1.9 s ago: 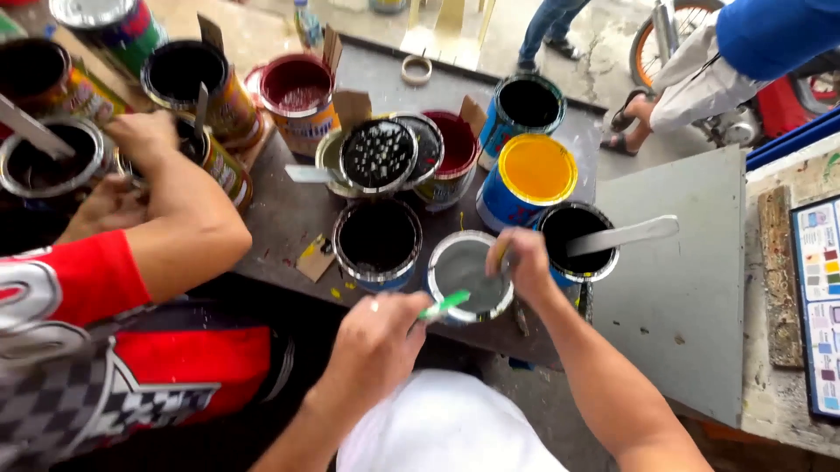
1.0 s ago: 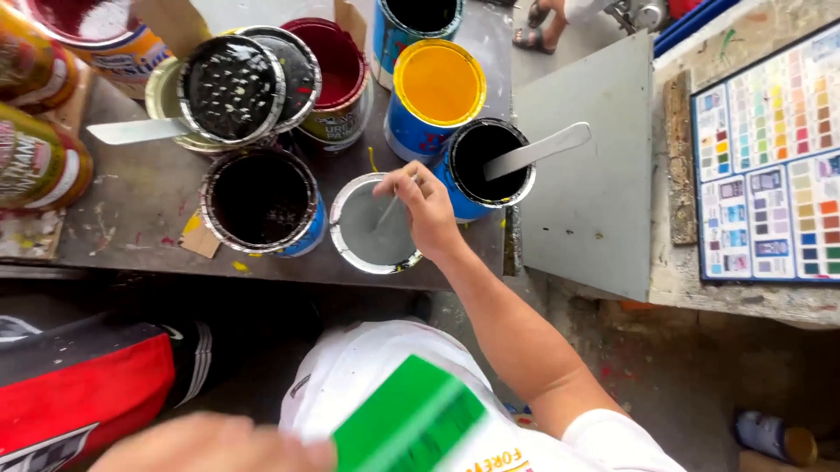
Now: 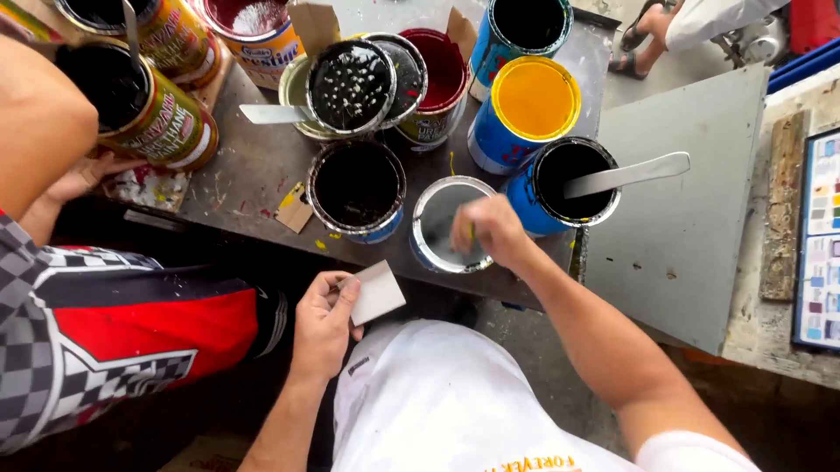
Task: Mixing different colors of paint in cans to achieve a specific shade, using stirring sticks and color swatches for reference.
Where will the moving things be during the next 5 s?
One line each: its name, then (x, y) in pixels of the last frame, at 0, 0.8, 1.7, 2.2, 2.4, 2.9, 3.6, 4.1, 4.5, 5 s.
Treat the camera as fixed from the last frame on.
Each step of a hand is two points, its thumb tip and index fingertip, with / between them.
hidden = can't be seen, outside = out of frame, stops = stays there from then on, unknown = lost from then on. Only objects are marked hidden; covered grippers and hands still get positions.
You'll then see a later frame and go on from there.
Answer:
small white swatch card with green back: (375, 291) (386, 309) (382, 312) (384, 308) (388, 310) (371, 321) (384, 260) (415, 223) (422, 219) (418, 226)
long metal stirring spatula: (467, 233) (502, 226) (509, 231) (517, 211) (484, 208) (475, 233) (494, 202) (581, 229) (597, 237) (564, 217)
left hand: (353, 285)/(357, 287) (378, 302)/(377, 296) (370, 311)/(368, 301) (374, 310)/(374, 299) (378, 311)/(377, 301) (361, 318)/(355, 297) (383, 268)/(379, 261) (411, 227)/(412, 235) (421, 218)/(421, 225) (416, 230)/(414, 231)
right hand: (472, 211)/(471, 248) (522, 245)/(509, 260) (522, 243)/(494, 247) (595, 172)/(529, 206) (502, 170)/(479, 211) (476, 201)/(473, 238) (529, 182)/(488, 214) (756, 224)/(655, 231) (800, 247)/(678, 247) (713, 199)/(620, 207)

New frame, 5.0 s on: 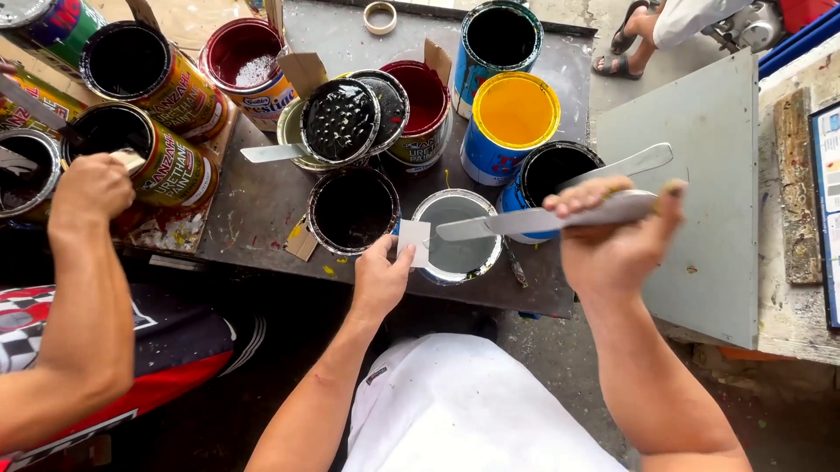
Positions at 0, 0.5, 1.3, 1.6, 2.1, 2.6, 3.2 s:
small white swatch card with green back: (413, 243) (406, 291) (432, 291) (434, 289) (421, 297) (427, 297) (511, 298)
long metal stirring spatula: (545, 219) (507, 227) stops
left hand: (412, 246)/(411, 247) (408, 293)/(412, 295) (435, 295)/(434, 287) (437, 295)/(436, 287) (425, 298)/(425, 294) (432, 297)/(431, 293) (515, 303)/(509, 298)
right hand: (676, 186)/(590, 203) (531, 269)/(509, 272) (468, 362)/(466, 277) (462, 369)/(448, 295) (501, 308)/(514, 251) (501, 313)/(504, 266) (568, 298)/(561, 318)

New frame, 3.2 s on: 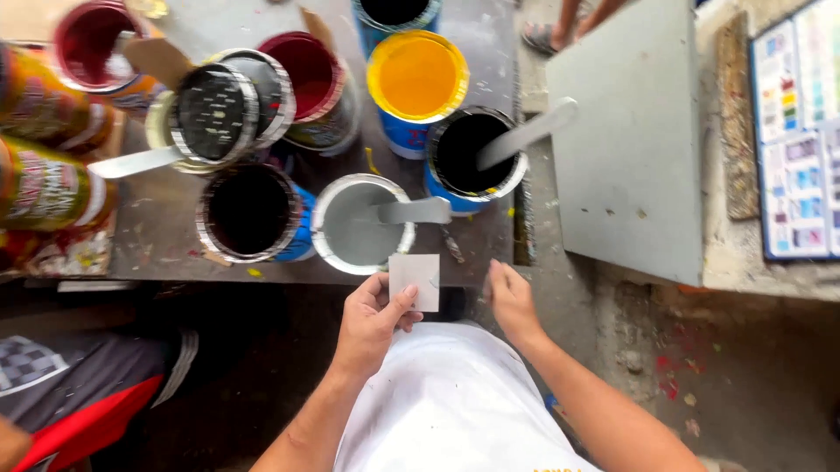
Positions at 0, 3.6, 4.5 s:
small white swatch card with green back: (415, 282) hidden (771, 269)
left hand: (417, 288)/(416, 281) outside (782, 272)/(774, 272)
right hand: (493, 266)/(487, 288) (504, 261)/(513, 258) (683, 307)/(731, 274)

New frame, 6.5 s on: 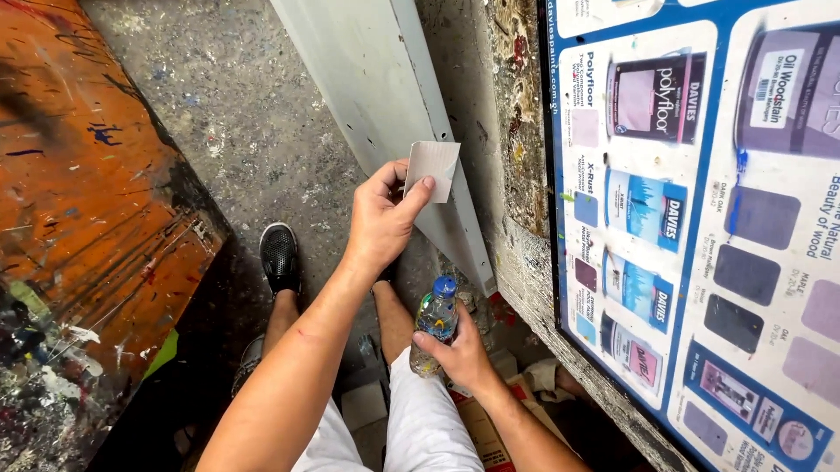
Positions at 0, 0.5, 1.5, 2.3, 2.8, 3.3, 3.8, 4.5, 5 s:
small white swatch card with green back: (432, 170) (412, 189) (364, 151) (408, 144) (409, 162) (432, 155) (342, 266) outside outside
paint-smeared plastic bottle with blue cap: (434, 324) (438, 329) (419, 260) (361, 287) (370, 302) (374, 304) (384, 312) hidden hidden
left hand: (428, 180)/(422, 188) (418, 201)/(420, 196) (373, 166)/(378, 172) (412, 154)/(414, 164) (413, 178)/(413, 180) (429, 170)/(420, 180) (347, 274)/(321, 247) outside outside
right hand: (412, 337)/(430, 307) (424, 344)/(442, 309) (444, 250)/(448, 225) (351, 300)/(371, 273) (347, 306)/(360, 278) (357, 312)/(370, 287) (374, 322)/(391, 291) unknown

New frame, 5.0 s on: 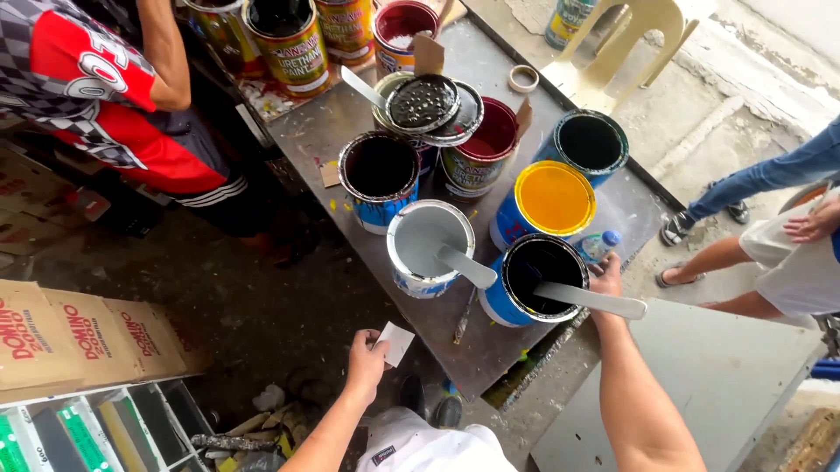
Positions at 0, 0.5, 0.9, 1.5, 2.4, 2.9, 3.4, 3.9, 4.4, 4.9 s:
small white swatch card with green back: (394, 344) (329, 258) (309, 176) (314, 147) stops
blue can of dark paint: (381, 177) (381, 177) (381, 177) (381, 177) (378, 172) (363, 175) (378, 145) (395, 130) stops
paint-stained cardboard scrap: (329, 173) (329, 173) (329, 173) (337, 160) (468, 225) (459, 207) (430, 187) (449, 179) stops
left hand: (388, 342)/(379, 335) (319, 259)/(320, 257) (300, 181)/(304, 179) (337, 184)/(327, 165) (363, 161)/(361, 143) (329, 168)/(345, 131) (355, 160)/(374, 124) (376, 150)/(403, 122) (384, 148)/(411, 125) (389, 148)/(413, 128)
right hand: (572, 268)/(602, 249) (599, 299)/(612, 290) (459, 385)/(458, 402) (386, 320)/(388, 328) (469, 248)/(463, 246) (468, 233)/(462, 221) (446, 211)/(433, 189) (456, 206)/(450, 183) (458, 202)/(454, 179) (457, 199)/(460, 175)

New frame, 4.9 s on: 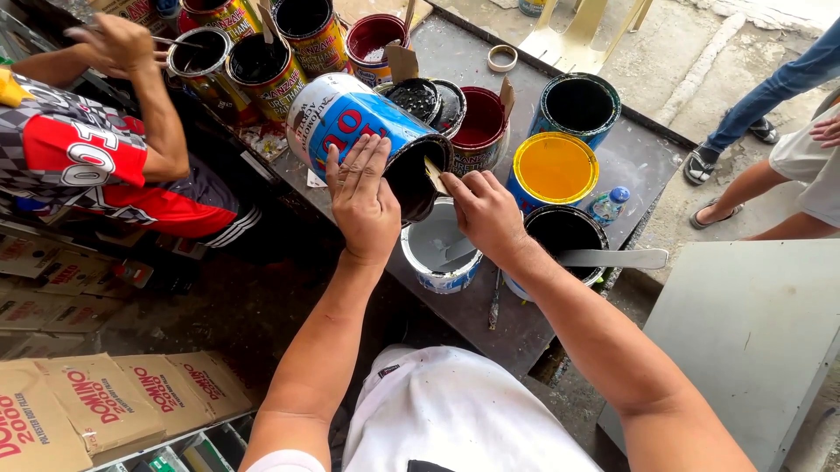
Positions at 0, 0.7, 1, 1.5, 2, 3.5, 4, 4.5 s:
blue can of dark paint: (369, 144) (367, 146) (367, 149) (377, 165) (345, 181) (370, 193) (373, 187) (367, 181)
paint-stained cardboard scrap: (434, 174) (434, 175) (431, 175) (415, 222) (470, 272) (360, 176) (360, 186) (393, 205)
left hand: (374, 164)/(391, 140) (377, 163)/(393, 142) (372, 165)/(387, 141) (348, 176)/(343, 137) (320, 192)/(298, 161) (359, 219)/(326, 183) (360, 215)/(332, 178) (359, 213)/(328, 173)
right hand: (453, 193)/(450, 170) (456, 194)/(442, 176) (453, 193)/(439, 176) (443, 230)/(420, 219) (500, 287)/(473, 271) (354, 188)/(361, 192) (385, 200)/(371, 180) (394, 218)/(396, 227)

